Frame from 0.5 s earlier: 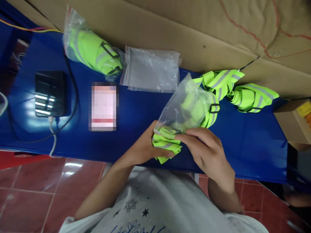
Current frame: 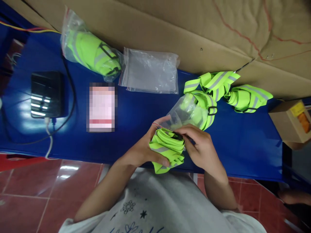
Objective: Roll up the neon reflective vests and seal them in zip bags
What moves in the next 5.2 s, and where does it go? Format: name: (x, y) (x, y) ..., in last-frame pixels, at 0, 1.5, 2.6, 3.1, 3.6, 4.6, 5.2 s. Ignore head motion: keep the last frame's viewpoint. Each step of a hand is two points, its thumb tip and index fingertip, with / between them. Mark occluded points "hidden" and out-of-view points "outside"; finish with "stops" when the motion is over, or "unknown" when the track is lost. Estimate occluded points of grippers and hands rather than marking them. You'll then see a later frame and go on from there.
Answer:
neon reflective vest: (167, 149) (167, 128) (167, 135) (167, 137) (161, 135) (180, 123) (164, 119)
clear zip bag: (181, 115) (163, 87) (119, 100) (124, 102) (141, 82) (164, 93) (152, 104)
left hand: (169, 167)/(168, 118) (163, 121)/(164, 115) (173, 148)/(163, 112) (179, 152)/(170, 120) (177, 144)/(169, 116) (171, 135)/(174, 119) (170, 128)/(168, 115)
right hand: (181, 135)/(173, 134) (169, 148)/(192, 120) (174, 145)/(180, 132) (175, 140)/(186, 129) (180, 141)/(173, 129) (173, 137)/(196, 111) (170, 134)/(185, 118)

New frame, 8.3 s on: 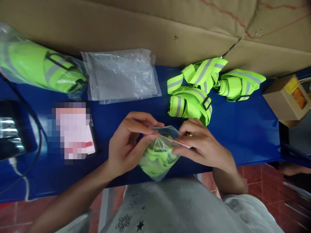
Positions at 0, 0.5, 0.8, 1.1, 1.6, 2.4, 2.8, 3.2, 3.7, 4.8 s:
neon reflective vest: (158, 159) (164, 147) (165, 140) (164, 138) (163, 140) (164, 145) (165, 150) (166, 154) stops
clear zip bag: (160, 152) (166, 143) (165, 137) (164, 135) (163, 136) (165, 141) (165, 146) (166, 150) (165, 150) (166, 154)
left hand: (156, 137)/(155, 132) (160, 139)/(172, 133) (144, 141)/(168, 123) (140, 124)/(157, 114) (148, 124)/(158, 120) (157, 130)/(166, 126) (162, 136)/(171, 128) (168, 141)/(176, 129) (164, 132)/(171, 133) (168, 141)/(172, 127)
right hand: (172, 154)/(172, 147) (184, 141)/(184, 123) (189, 129)/(193, 126) (189, 128)/(192, 127) (188, 125)/(192, 128) (181, 132)/(182, 133) (179, 136)/(180, 136) (177, 138)/(178, 139) (176, 137)/(176, 137) (171, 141)/(171, 141)

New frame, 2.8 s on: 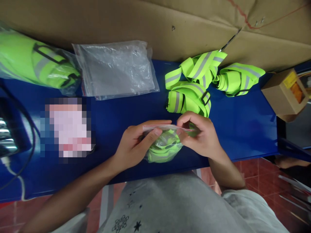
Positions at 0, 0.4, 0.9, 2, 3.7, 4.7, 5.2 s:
neon reflective vest: (164, 146) (165, 150) (165, 151) (165, 152) (93, 68) stops
clear zip bag: (164, 142) (165, 146) (164, 146) (165, 148) (83, 65) stops
stack of clear zip bags: (116, 69) (116, 69) (116, 69) (116, 69) (121, 82) (130, 132) (141, 137)
neon reflective vest: (189, 100) (189, 100) (189, 100) (189, 100) (189, 100) (210, 108) (201, 111)
left hand: (161, 131)/(170, 123) (167, 136)/(175, 124) (162, 127)/(170, 128) (167, 136)/(171, 122) (63, 51)/(104, 72) (109, 131)/(89, 111) (140, 141)/(119, 111)
right hand: (178, 131)/(179, 131) (176, 133)/(177, 134) (175, 132)/(176, 132) (170, 136)/(170, 136) (170, 93)/(148, 77) (225, 119)/(238, 104) (207, 115)/(207, 97)

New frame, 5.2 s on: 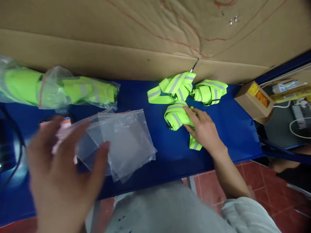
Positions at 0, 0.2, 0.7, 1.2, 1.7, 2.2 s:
stack of clear zip bags: (119, 144) (127, 144) (133, 138) stops
neon reflective vest: (182, 120) (182, 133) (204, 158) (180, 142) (171, 147) (184, 144)
left hand: (119, 148)/(99, 122) (158, 149)/(159, 135) (183, 166)/(190, 156) (181, 177)/(187, 164) (161, 166)/(160, 160) (179, 170)/(175, 155)
right hand: (188, 123)/(185, 107) (190, 133)/(186, 119) (195, 150)/(199, 154) (239, 154)/(226, 139) (181, 146)/(178, 131) (193, 148)/(183, 136)

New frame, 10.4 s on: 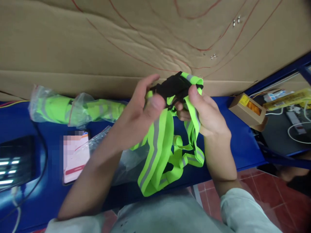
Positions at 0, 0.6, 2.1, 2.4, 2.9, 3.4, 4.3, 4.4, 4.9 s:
neon reflective vest: (168, 133) (172, 134) (170, 122) (174, 128) (172, 126) (172, 125) (178, 113) (179, 114) (169, 118)
left hand: (167, 96)/(164, 77) (179, 116)/(166, 87) (181, 123)/(178, 110) (182, 125)/(182, 125) (184, 133)/(183, 128) (183, 135)/(186, 136) (184, 136)/(188, 129) (186, 137)/(189, 131) (183, 131)/(178, 130)
right hand: (187, 82)/(172, 101) (177, 117)/(172, 118) (167, 96)/(161, 92) (177, 123)/(169, 92) (171, 103)/(183, 113) (174, 105)/(172, 104) (181, 99)/(186, 114) (184, 98)/(183, 110) (160, 123)/(158, 104)

